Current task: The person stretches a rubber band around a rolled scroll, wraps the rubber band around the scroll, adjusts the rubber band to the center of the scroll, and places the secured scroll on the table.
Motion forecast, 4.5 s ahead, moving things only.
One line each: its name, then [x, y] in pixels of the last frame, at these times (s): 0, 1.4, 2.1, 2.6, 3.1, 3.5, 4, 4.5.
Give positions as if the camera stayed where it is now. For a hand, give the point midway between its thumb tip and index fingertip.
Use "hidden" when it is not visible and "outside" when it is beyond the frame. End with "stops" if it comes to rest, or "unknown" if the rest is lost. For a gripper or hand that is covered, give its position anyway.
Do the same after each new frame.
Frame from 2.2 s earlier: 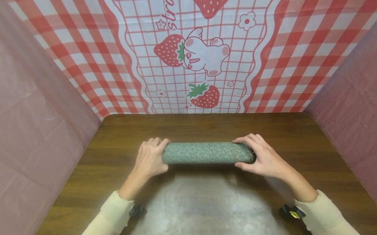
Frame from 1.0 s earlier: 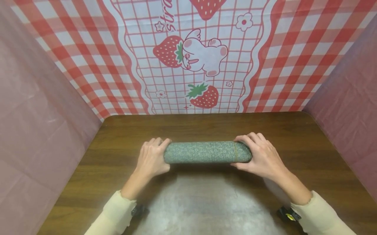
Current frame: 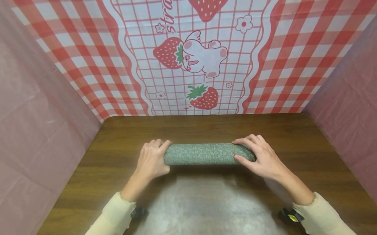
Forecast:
right hand: [237, 151] [236, 155] [235, 156] stops

